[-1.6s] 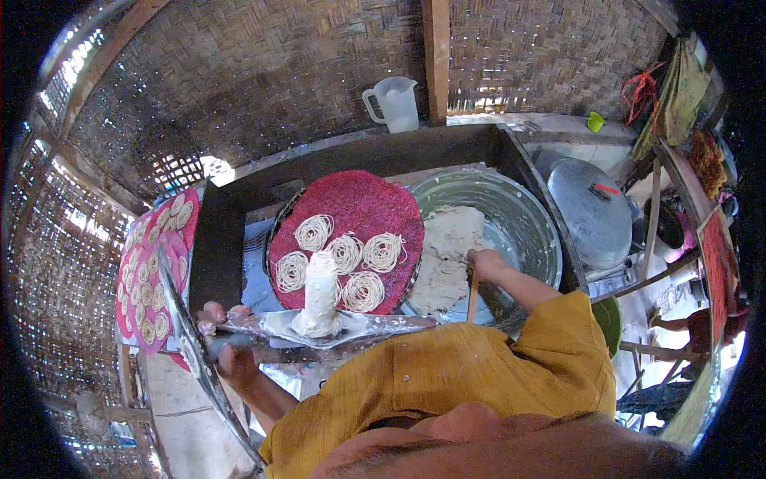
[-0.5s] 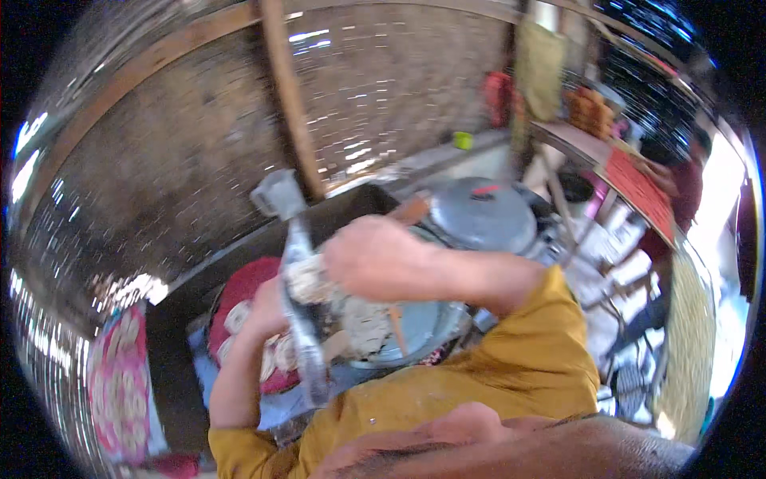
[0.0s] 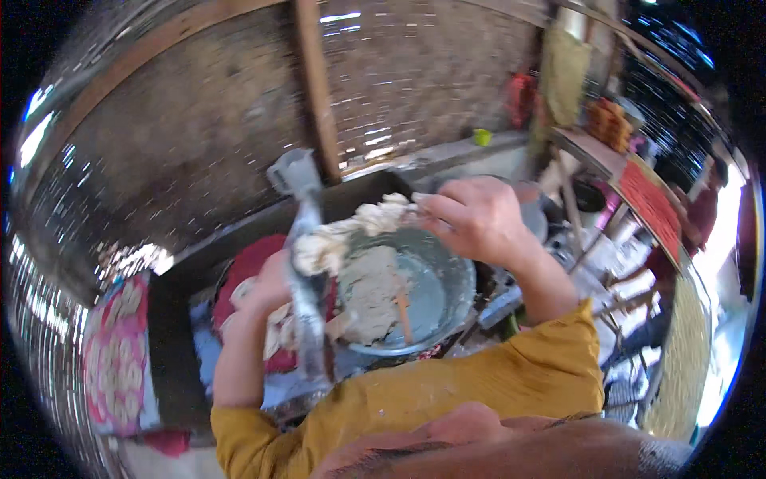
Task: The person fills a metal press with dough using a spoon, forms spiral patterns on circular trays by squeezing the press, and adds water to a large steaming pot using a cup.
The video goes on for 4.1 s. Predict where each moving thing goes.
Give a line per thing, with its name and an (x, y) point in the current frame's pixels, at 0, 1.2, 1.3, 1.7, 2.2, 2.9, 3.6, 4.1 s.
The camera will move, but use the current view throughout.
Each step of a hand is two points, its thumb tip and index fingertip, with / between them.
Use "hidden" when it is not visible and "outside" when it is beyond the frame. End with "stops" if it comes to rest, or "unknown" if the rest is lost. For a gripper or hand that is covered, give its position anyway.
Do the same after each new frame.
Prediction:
metal press barrel with handles: (306, 278) (313, 264) (322, 267) (312, 265) (294, 216) (326, 215) (191, 250) (281, 300)
dough-coated press plunger with handles: (329, 329) (318, 346) (319, 346) (321, 354) (345, 289) (364, 298) (310, 296) (370, 256)
dough-covered spoon: (401, 213) (387, 211) (386, 213) (348, 232) (362, 216) (378, 201) hidden hidden
left hand: (314, 266)/(317, 255) (327, 265)/(320, 250) (335, 263)/(326, 251) (324, 260)/(324, 245) (320, 224)/(313, 198) (342, 225)/(334, 194) (209, 270)/(212, 239) (291, 305)/(291, 272)
right hand: (429, 219)/(436, 210) (414, 211)/(421, 203) (413, 212)/(421, 202) (381, 244)/(362, 239) (388, 234)/(388, 226) (388, 213)/(396, 204) (373, 273)/(325, 295) (390, 279)/(354, 233)

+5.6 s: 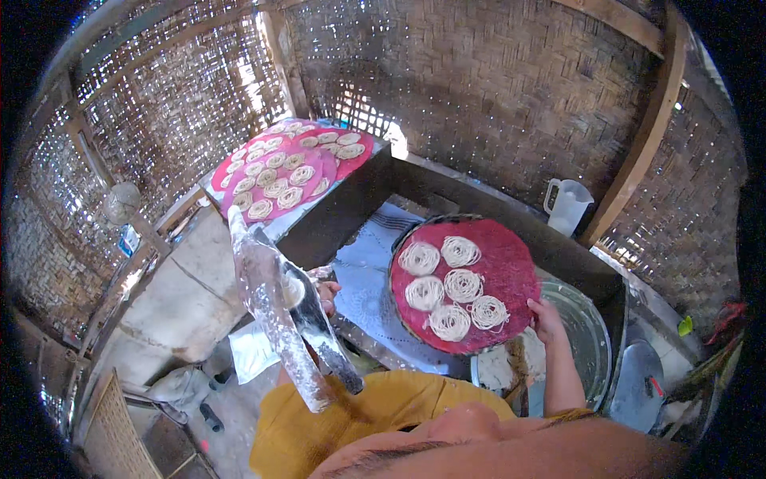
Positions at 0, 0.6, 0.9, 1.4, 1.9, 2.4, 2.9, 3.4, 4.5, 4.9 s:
metal press barrel with handles: (304, 305) (390, 288) (467, 280) (493, 315) (484, 294) (474, 270) (469, 273) (486, 284) (523, 285) (526, 266)
dough-coated press plunger with handles: (266, 293) (379, 281) (516, 291) (565, 289) (517, 279) (505, 268) (498, 278) (522, 293) (544, 276) (546, 268)
red round mat with raw white dough spirals: (464, 285) (442, 252) stops
round bamboo lattice tray: (461, 287) (479, 276) hidden hidden hidden hidden hidden hidden hidden hidden
left hand: (343, 346)/(330, 323) (397, 321)/(399, 284) (471, 315)/(482, 286) (462, 214)/(520, 145) (441, 185)/(463, 195) (425, 170)/(444, 194) (414, 175)/(435, 200) (497, 286)/(504, 295) (487, 173)/(518, 181) (474, 156)/(509, 161)
right hand: (527, 302)/(524, 300) (496, 371)/(478, 355) (526, 384)/(488, 357) (551, 371)/(516, 350) (549, 354)/(528, 340) (549, 370)/(537, 343) (539, 379)/(530, 342) (540, 377)/(536, 342) (562, 323)/(543, 340) (564, 328)/(558, 330)

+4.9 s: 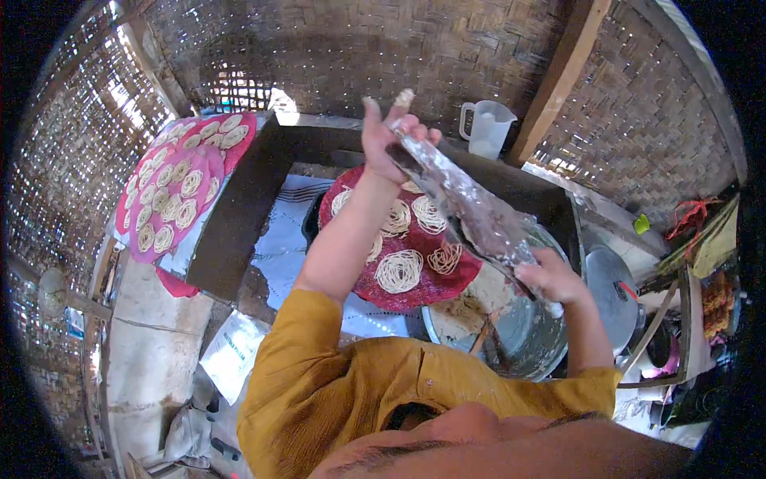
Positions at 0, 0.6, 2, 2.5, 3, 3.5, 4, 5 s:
metal press barrel with handles: (455, 219) (445, 219) (561, 216) (302, 301) (312, 298) stops
dough-coated press plunger with handles: (479, 213) (471, 219) (577, 222) (308, 292) (321, 281) stops
red round mat with raw white dough spirals: (401, 239) (401, 239) (406, 233) (402, 231) (402, 231) (400, 228) (400, 229) (182, 206)
left hand: (361, 105)/(406, 99) (340, 104)/(387, 98) (362, 203)/(349, 173) (316, 293)/(310, 282) (316, 303)/(302, 301) (312, 181)/(304, 168) (337, 176)/(334, 160) (133, 201)/(127, 191)
right hand: (517, 274)/(510, 272) (509, 284)/(501, 267) (571, 290)/(552, 279) (417, 317)/(408, 289) (486, 256)/(484, 252) (472, 252)/(477, 243) (473, 258)/(477, 243) (239, 172)/(236, 156)

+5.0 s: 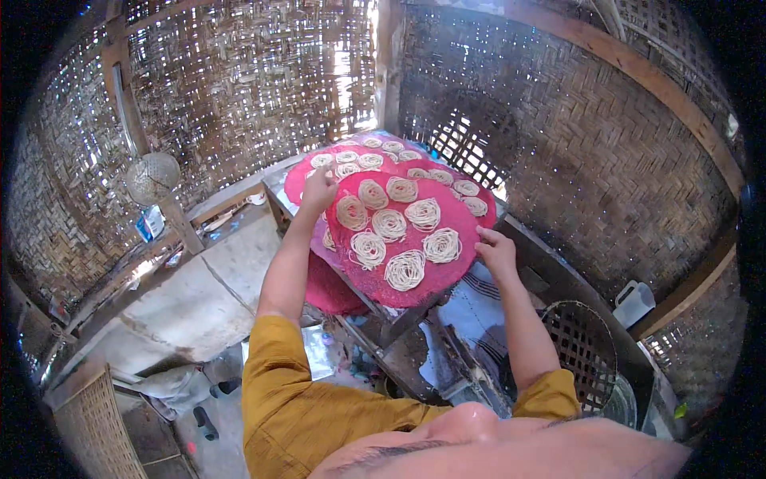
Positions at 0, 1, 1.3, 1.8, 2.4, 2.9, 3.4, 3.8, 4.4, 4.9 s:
round bamboo lattice tray: (574, 357) (561, 360) (587, 414) (563, 440) (559, 437) (567, 438) (575, 440) stops
large metal pot lid with red handle: (634, 464) (634, 464) (634, 464) (634, 464) (634, 464) (632, 465) (619, 460) (641, 445) (643, 402) (623, 380)
left hand: (335, 185)/(331, 169) (417, 318)/(411, 301) (493, 398)/(502, 385) (532, 360)/(532, 356) (516, 388)/(505, 371) (501, 384)/(488, 361) (449, 464)/(419, 448) outside/(384, 477) outside outside
right hand: (478, 247)/(479, 230) (588, 411)/(593, 407) (594, 476)/(602, 469) outside outside (648, 463)/(652, 462) (639, 450)/(641, 449) (670, 436)/(667, 441) (673, 376)/(674, 377) (654, 357)/(654, 357)

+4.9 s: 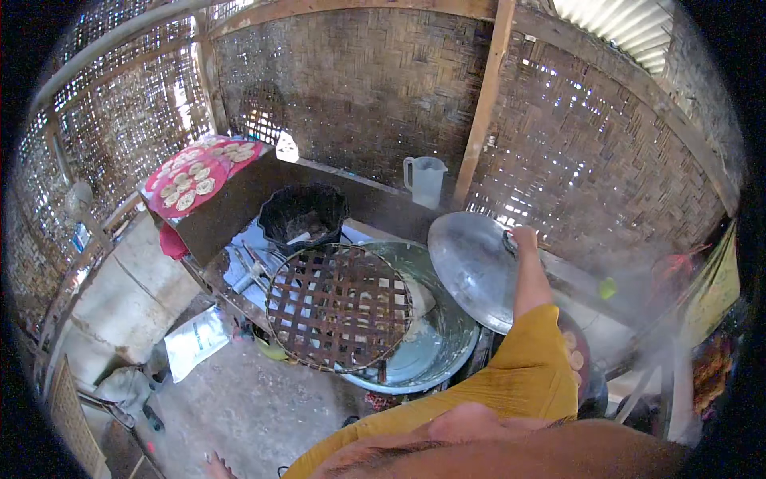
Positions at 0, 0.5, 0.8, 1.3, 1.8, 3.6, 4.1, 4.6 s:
red round mat with steamed yellow spirals: (574, 357) (574, 357) (574, 357) (574, 357) (574, 357) (618, 397) (527, 304) (311, 177)
purple round mat with steamed yellow spirals: hidden (516, 390) (516, 390) (516, 390) (516, 390) (578, 405) (452, 294) (263, 182)
stack of bamboo steamer trays with string handles: hidden (528, 372) (528, 372) (528, 372) (528, 372) (581, 383) (479, 318) (311, 202)
left hand: (212, 450)/(207, 450) (270, 416)/(261, 409) (326, 413)/(319, 404) (435, 421)/(427, 422) (452, 400)/(459, 405) (597, 305)/(600, 294) (430, 91)/(432, 70) (236, 90)/(244, 75)
right hand: (511, 234)/(514, 236) (548, 265)/(561, 247) (638, 382)/(640, 377) (617, 379)/(613, 380) (595, 348)/(580, 349) (712, 312)/(702, 301) unknown

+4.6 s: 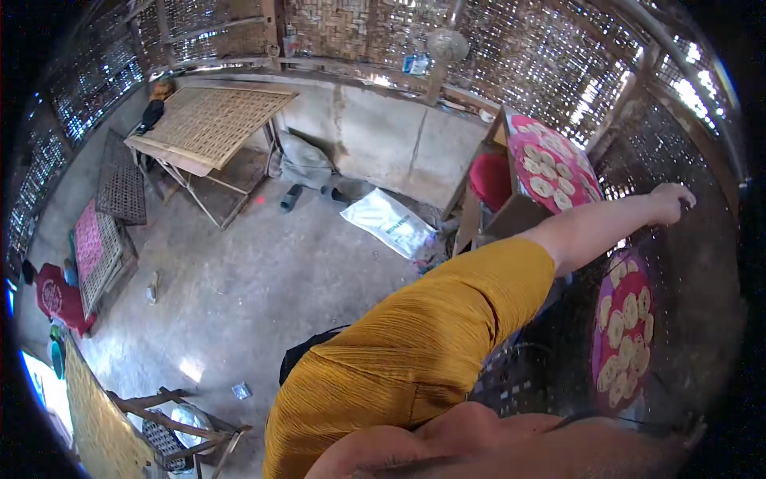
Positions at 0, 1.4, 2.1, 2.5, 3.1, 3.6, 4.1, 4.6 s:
round bamboo lattice tray: (515, 377) (512, 419) outside (554, 399) (562, 375) outside hidden outside
red round mat with steamed yellow spirals: (625, 335) (621, 322) (624, 319) (637, 297) (599, 357) outside hidden hidden
purple round mat with steamed yellow spirals: (608, 287) (595, 262) (598, 258) (610, 240) (553, 332) outside hidden hidden
stack of bamboo steamer trays with string handles: (598, 335) (570, 321) stops
left hand: (675, 208)/(688, 208) (583, 328)/(604, 328) (592, 332)/(608, 348) (622, 314)/(649, 318) (571, 288)/(599, 291) (545, 273)/(561, 254) (484, 338)/(497, 328) (504, 312)/(527, 306)

